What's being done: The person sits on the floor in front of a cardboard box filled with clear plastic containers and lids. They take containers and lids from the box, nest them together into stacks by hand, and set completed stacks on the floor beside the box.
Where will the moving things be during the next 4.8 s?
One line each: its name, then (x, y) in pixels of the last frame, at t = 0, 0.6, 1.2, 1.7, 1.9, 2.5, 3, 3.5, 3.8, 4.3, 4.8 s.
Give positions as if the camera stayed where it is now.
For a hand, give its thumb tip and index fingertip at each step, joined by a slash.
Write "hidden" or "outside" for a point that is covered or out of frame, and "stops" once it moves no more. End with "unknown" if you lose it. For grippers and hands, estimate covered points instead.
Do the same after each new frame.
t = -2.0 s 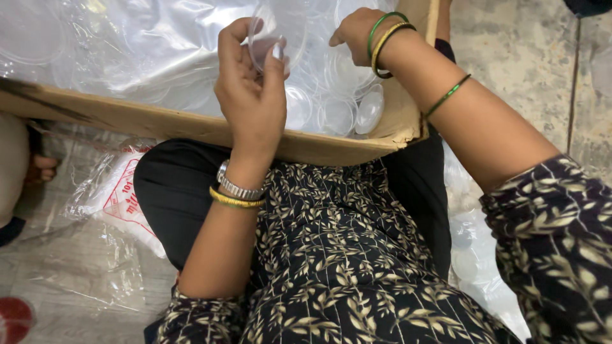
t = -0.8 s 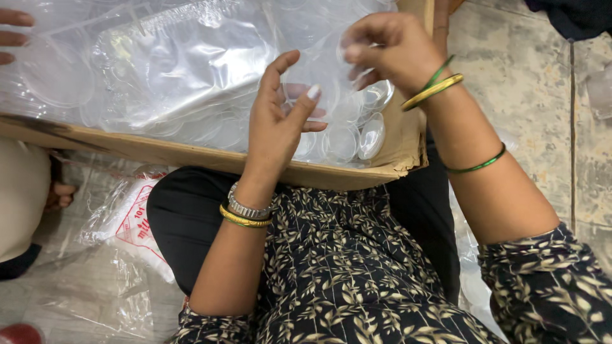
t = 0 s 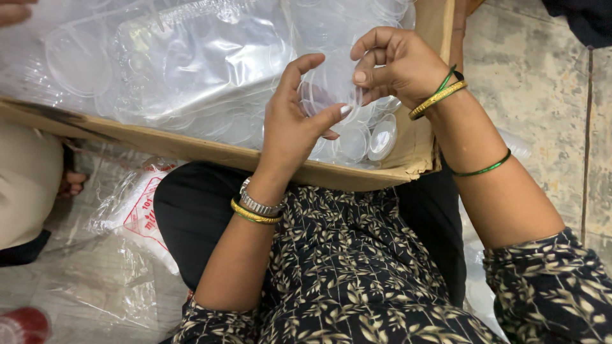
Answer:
stack of clear plastic lids: (328, 96) (317, 87) (312, 85) (323, 88) (311, 87) (315, 93) (319, 88) stops
left hand: (346, 107)/(321, 55) (330, 102)/(303, 51) (319, 98)/(293, 43) (332, 96)/(316, 49) (310, 87)/(299, 40) (315, 89)/(318, 66) (325, 85)/(311, 47) (317, 77)/(298, 34) (317, 79)/(302, 37) stops
right hand: (359, 76)/(356, 57) (370, 67)/(371, 27) (405, 43)/(408, 28) (379, 56)/(377, 41) (375, 43)/(374, 23) (395, 59)/(396, 35) (352, 67)/(344, 47) (379, 56)/(385, 29) (399, 26)/(399, 7) (368, 99)/(356, 72) (385, 67)/(384, 52)

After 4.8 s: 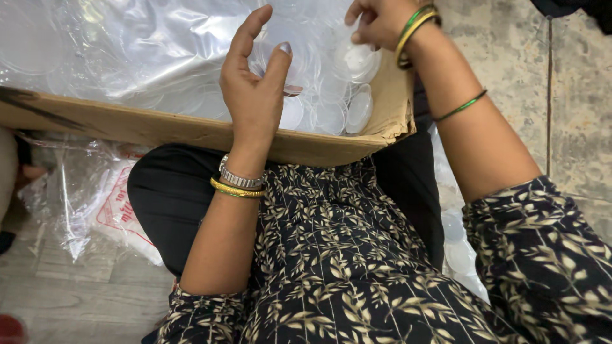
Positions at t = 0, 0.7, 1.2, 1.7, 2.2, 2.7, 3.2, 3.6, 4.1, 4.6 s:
stack of clear plastic lids: (284, 55) (292, 57) (284, 53) (284, 54) (285, 52) (307, 55) (307, 57) stops
left hand: (284, 48)/(266, 8) (300, 56)/(277, 14) (289, 47)/(258, 16) (290, 45)/(264, 18) (290, 49)/(260, 15) (314, 69)/(290, 22) (319, 68)/(293, 20) (324, 75)/(304, 24) stops
right hand: (353, 40)/(351, 25) (319, 23)/(314, 22) (340, 91)/(331, 61) (333, 103)/(333, 90) (341, 69)/(333, 57) (356, 27)/(348, 15) (353, 26)/(345, 16) (352, 39)/(344, 26) (346, 43)/(340, 27) (345, 42)/(340, 26)

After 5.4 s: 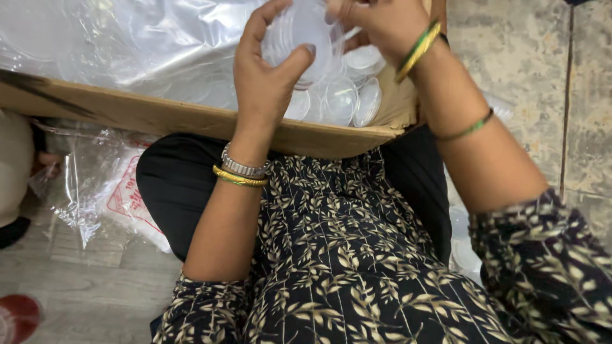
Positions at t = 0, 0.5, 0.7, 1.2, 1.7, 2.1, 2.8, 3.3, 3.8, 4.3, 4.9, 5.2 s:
stack of clear plastic lids: (299, 41) (282, 31) (282, 27) (290, 30) (300, 33) (277, 27) (293, 58) (249, 132) (252, 165) (257, 168) (266, 191) (255, 187)
left hand: (308, 47)/(287, 8) (293, 40)/outside (296, 38)/outside (300, 45)/(257, 1) (298, 52)/outside (279, 45)/outside (285, 83)/(260, 16) (231, 160)/(231, 92) (235, 196)/(236, 133) (239, 198)/(238, 135) (245, 219)/(262, 151) (236, 222)/(253, 150)
right hand: (335, 7)/(329, 3) (323, 80)/(306, 47) (330, 37)/(319, 26) (362, 14)/(364, 7) outside (288, 23)/(291, 34) (331, 10)/(325, 14) (338, 74)/(331, 66) (292, 92)/(289, 72) (299, 43)/(302, 27) (267, 144)/(255, 132) (288, 85)/(282, 66)

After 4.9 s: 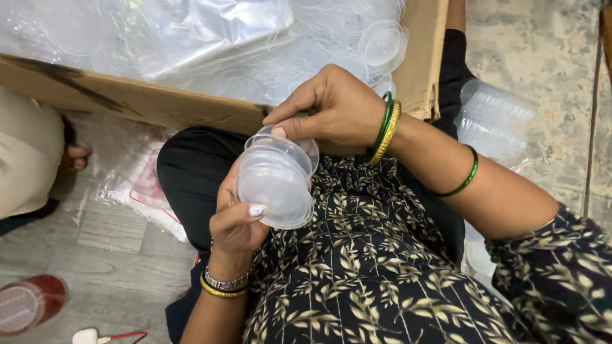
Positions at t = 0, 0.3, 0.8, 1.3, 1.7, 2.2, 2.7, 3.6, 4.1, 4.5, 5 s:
stack of clear plastic lids: (276, 182) (266, 177) (276, 173) (272, 165) (277, 163) (275, 170) (283, 162) (285, 166) (265, 155) (357, 152) (435, 218)
left hand: (256, 207)/(274, 144) (247, 210)/(266, 142) (253, 201)/(262, 134) (256, 200)/(267, 127) (258, 201)/(271, 131) (256, 207)/(267, 134) (263, 200)/(278, 126) (265, 202)/(278, 133) (249, 195)/(261, 128) (353, 198)/(328, 116) (434, 185)/(446, 179)
right hand: (279, 136)/(267, 125) (301, 82)/(295, 65) (324, 58)/(316, 26) (324, 85)/(335, 67) (349, 68)/(353, 58) (346, 20)/(337, 8) (303, 70)/(298, 73) (335, 77)/(326, 72) outside (362, 202)/(392, 93) (411, 237)/(467, 200)

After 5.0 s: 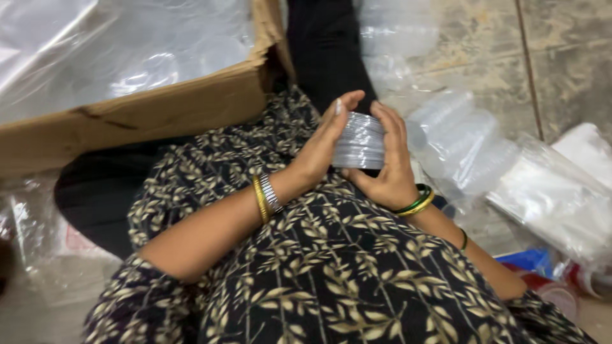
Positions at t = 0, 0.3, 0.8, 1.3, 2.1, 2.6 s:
stack of clear plastic lids: (359, 141) (378, 155) (461, 124) (411, 114) (437, 96) (433, 71)
left hand: (342, 109)/(361, 97) (363, 127)/(370, 111) (400, 111)/(401, 104) (391, 135)/(428, 100) (393, 60)/(345, 51) (386, 59)/(353, 49)
right hand: (346, 170)/(375, 110) (360, 182)/(389, 133) (468, 147)/(470, 108) (400, 117)/(422, 91) (419, 96)/(461, 85) (416, 79)/(465, 50)

